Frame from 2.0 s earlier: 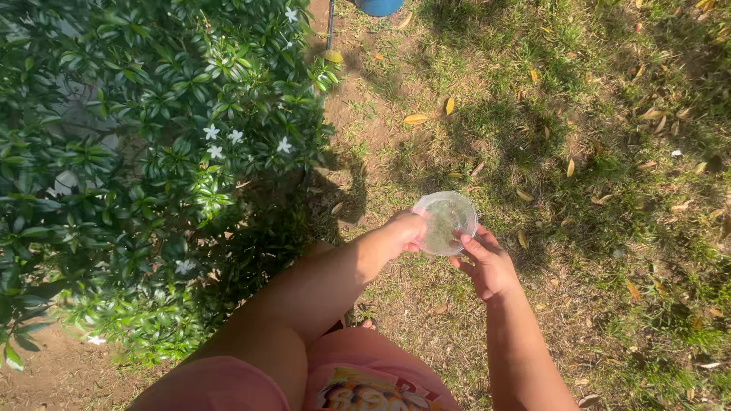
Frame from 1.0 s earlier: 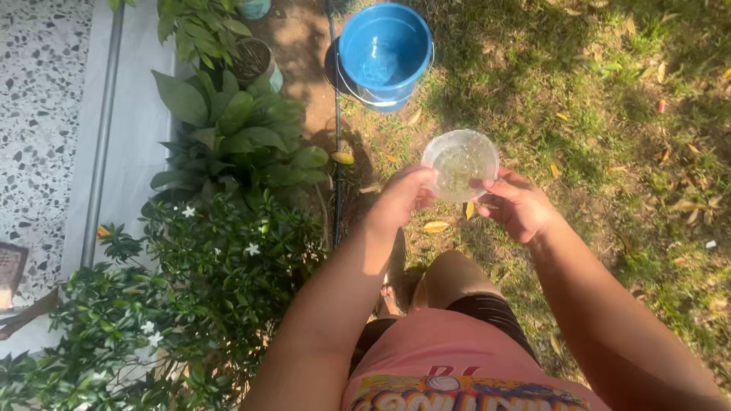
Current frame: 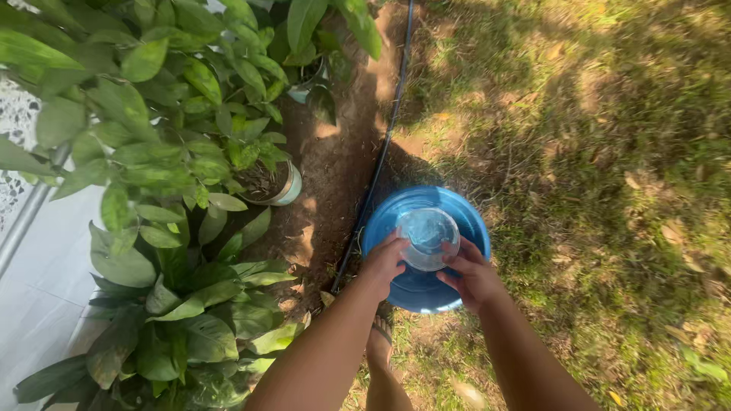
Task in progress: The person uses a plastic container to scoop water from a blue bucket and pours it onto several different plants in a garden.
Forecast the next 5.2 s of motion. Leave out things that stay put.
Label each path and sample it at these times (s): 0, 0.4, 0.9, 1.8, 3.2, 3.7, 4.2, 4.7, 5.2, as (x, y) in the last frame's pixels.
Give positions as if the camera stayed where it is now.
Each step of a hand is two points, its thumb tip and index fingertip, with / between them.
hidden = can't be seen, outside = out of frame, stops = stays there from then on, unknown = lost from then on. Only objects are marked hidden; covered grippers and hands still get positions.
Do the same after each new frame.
clear plastic container: (427, 237) (415, 220) (401, 247) (367, 318) outside outside outside outside outside
left hand: (405, 242)/(396, 232) (396, 222)/(388, 223) (387, 227)/(384, 229) (313, 327)/(320, 302) outside outside outside outside outside
right hand: (447, 261)/(451, 239) (416, 236)/(432, 211) (414, 255)/(414, 247) (385, 342)/(375, 311) outside outside outside outside outside

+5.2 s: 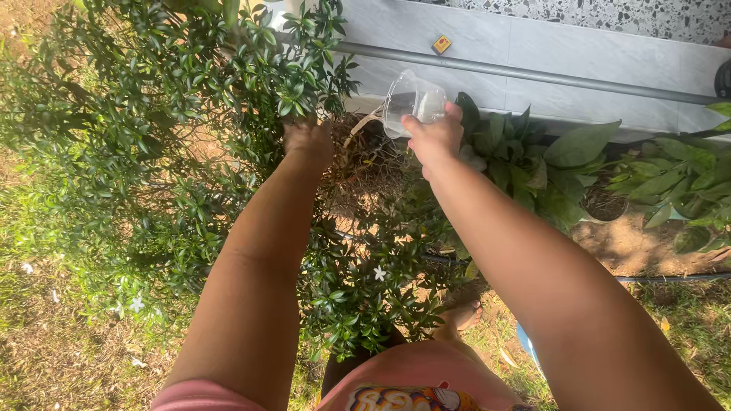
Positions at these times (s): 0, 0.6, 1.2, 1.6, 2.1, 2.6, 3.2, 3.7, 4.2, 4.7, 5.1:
clear plastic container: (412, 105) (410, 75) (518, 161) (624, 315) (626, 390) (596, 367) (540, 330) (584, 348) (589, 269) (548, 196) (539, 198)
left hand: (317, 142)/(322, 122) (332, 149)/(333, 125) (416, 162)/(422, 139) (579, 284)/(583, 260) (626, 377)/(630, 360) (578, 352)/(588, 337) (561, 339)/(577, 326) (592, 332)/(609, 312) (549, 208)/(561, 193) (504, 183)/(513, 164) (493, 165)/(498, 155)
right hand: (405, 119)/(447, 104) (399, 113)/(441, 66) (517, 192)/(530, 174) (620, 343)/(625, 336) (622, 402)/outside (583, 363)/(604, 379) (543, 344)/(539, 339) (587, 367)/(581, 357) (598, 291)/(589, 278) (558, 217)/(555, 205) (548, 215)/(547, 207)

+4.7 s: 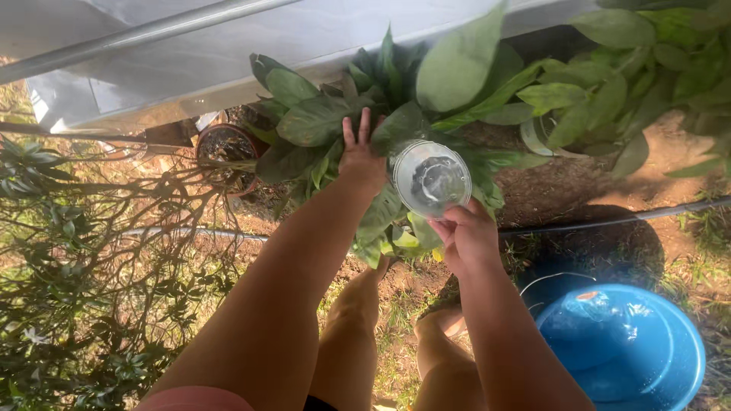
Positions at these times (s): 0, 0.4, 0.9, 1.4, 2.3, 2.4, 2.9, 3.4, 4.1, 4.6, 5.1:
clear plastic container: (432, 178) (433, 177) (437, 179) (450, 163) (416, 129) (430, 128) (584, 300) (601, 361) (548, 319) (592, 353) (536, 271)
left hand: (377, 169)/(389, 133) (363, 145)/(374, 123) (353, 138)/(363, 123) (347, 145)/(372, 115) (381, 193)/(370, 158) (379, 189)/(374, 155) (500, 292)/(502, 248) (575, 363)/(593, 341) (560, 355)/(580, 329) (562, 354)/(585, 315) (483, 243)/(498, 187)
right hand: (447, 211)/(450, 188) (443, 204)/(451, 186) (443, 201)/(451, 194) (434, 182)/(474, 182) (403, 174)/(447, 136) (416, 175)/(464, 141) (557, 322)/(608, 327) (579, 365)/(621, 374) (550, 342)/(548, 329) (589, 382)/(591, 358) (541, 311)/(533, 279)

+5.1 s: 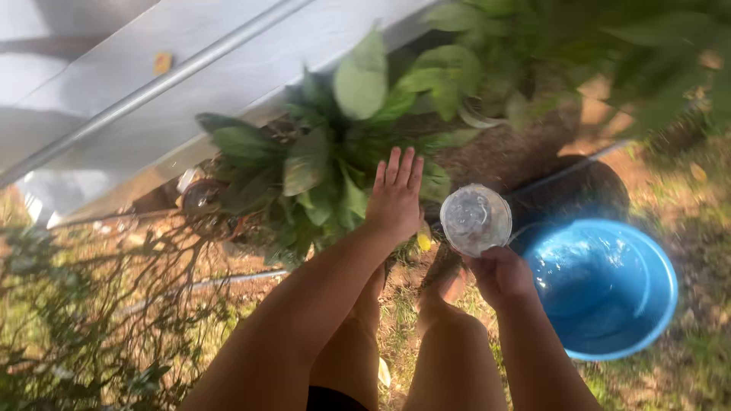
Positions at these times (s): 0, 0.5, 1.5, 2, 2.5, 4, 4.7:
clear plastic container: (475, 219) (372, 164) (355, 158) (352, 161) (356, 143) (366, 148) (568, 278)
left hand: (421, 207)/(417, 158) (344, 173)/(330, 130) (320, 158)/(292, 123) (330, 179)/(300, 169) (350, 184)/(332, 153) (360, 202)/(328, 166) (532, 298)/(538, 269)
right hand: (486, 251)/(477, 228) (396, 188)/(389, 165) (374, 174)/(376, 153) (368, 174)/(380, 150) (366, 160)/(377, 134) (369, 179)/(397, 150) (572, 303)/(586, 308)

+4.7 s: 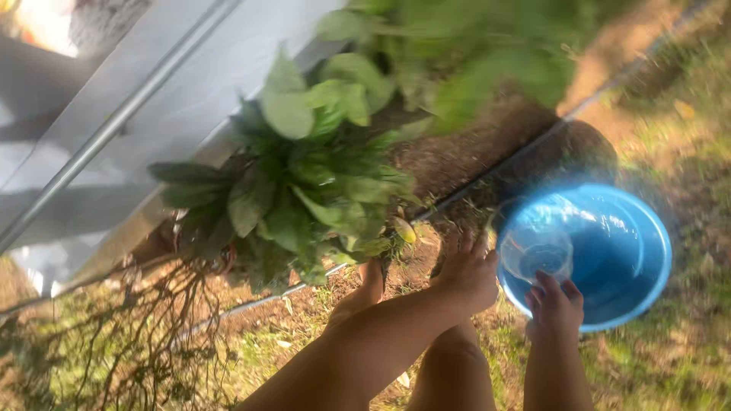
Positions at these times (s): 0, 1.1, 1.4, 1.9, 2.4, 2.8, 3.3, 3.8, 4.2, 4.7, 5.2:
clear plastic container: (535, 249) (533, 249) (599, 260) (676, 210) (540, 105) (492, 71) (554, 31) outside outside (615, 140) (594, 279)
left hand: (487, 279)/(491, 248) (536, 256)/(528, 233) (564, 272)/(551, 246) (590, 221)/(590, 185) (466, 52)/(470, 34) (457, 21)/(449, 1) (459, 51)/(450, 37) (470, 46)/(458, 39) (457, 51)/(444, 52) (515, 103)/(501, 99) (597, 241)/(579, 238)
right hand: (539, 274)/(560, 276) (543, 264)/(538, 255) (614, 288)/(606, 263) (698, 256)/(686, 221) (559, 133)/(560, 124) (498, 91)/(508, 94) (530, 50)/(573, 55) (535, 17)/outside (528, 39)/outside (596, 165)/(633, 171) (580, 282)/(615, 295)

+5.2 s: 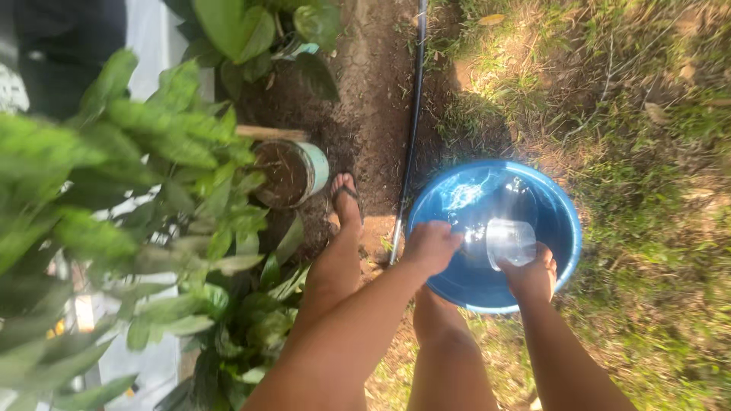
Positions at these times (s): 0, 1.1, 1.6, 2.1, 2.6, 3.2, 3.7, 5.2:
clear plastic container: (511, 244) (465, 236) (419, 170) outside outside outside outside outside
left hand: (457, 235)/(449, 237) (435, 232)/(431, 185) (342, 131)/(338, 109) outside outside outside (297, 69)/(291, 46) (296, 50)/(259, 35)
right hand: (497, 258)/(542, 242) (475, 257)/(477, 235) (432, 199)/(429, 177) outside outside outside outside outside

